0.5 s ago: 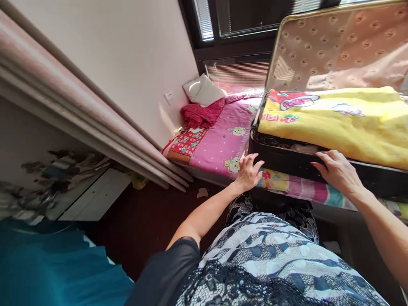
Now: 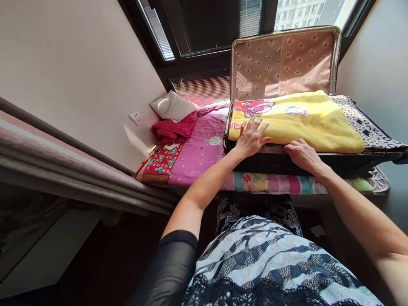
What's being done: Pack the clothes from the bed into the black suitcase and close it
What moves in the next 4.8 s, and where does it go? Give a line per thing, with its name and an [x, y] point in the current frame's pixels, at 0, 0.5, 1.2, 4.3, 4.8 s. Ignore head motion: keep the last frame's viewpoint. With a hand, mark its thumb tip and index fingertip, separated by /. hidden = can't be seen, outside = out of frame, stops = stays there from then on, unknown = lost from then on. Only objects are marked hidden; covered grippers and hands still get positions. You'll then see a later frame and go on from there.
left hand: [269, 137]/[267, 125] [285, 133]/[284, 125] [281, 140]/[282, 132] unknown
right hand: [284, 150]/[283, 151] [295, 149]/[293, 151] [287, 154]/[284, 160] [285, 117]/[285, 125] [284, 117]/[284, 124]

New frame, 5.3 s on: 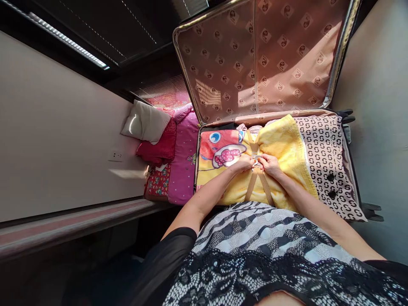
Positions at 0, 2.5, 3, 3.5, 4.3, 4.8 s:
right hand: [254, 157]/[256, 161] [258, 152]/[263, 157] [255, 149]/[261, 154] unknown

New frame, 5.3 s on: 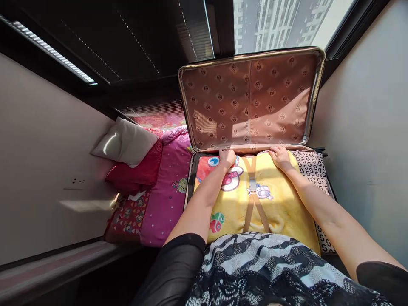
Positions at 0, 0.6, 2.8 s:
left hand: [239, 157]/[237, 155] [214, 217]/[215, 199] [206, 242]/[196, 217]
right hand: [263, 153]/[263, 149] [276, 186]/[276, 170] [306, 244]/[311, 239]

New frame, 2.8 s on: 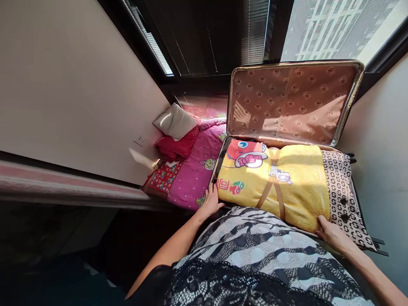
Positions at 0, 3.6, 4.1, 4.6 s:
black suitcase: [286, 146] [288, 184] [280, 185] [277, 186]
left hand: [222, 205]/[218, 185] [207, 164]/[210, 162] [201, 178]/[206, 177] [205, 188]/[207, 188]

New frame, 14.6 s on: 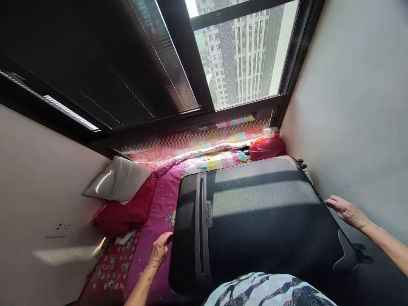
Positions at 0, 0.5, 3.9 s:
black suitcase: [252, 223] [254, 219] [242, 195]
left hand: [165, 243]/[174, 236] [163, 292]/[172, 281] [179, 216]/[188, 213]

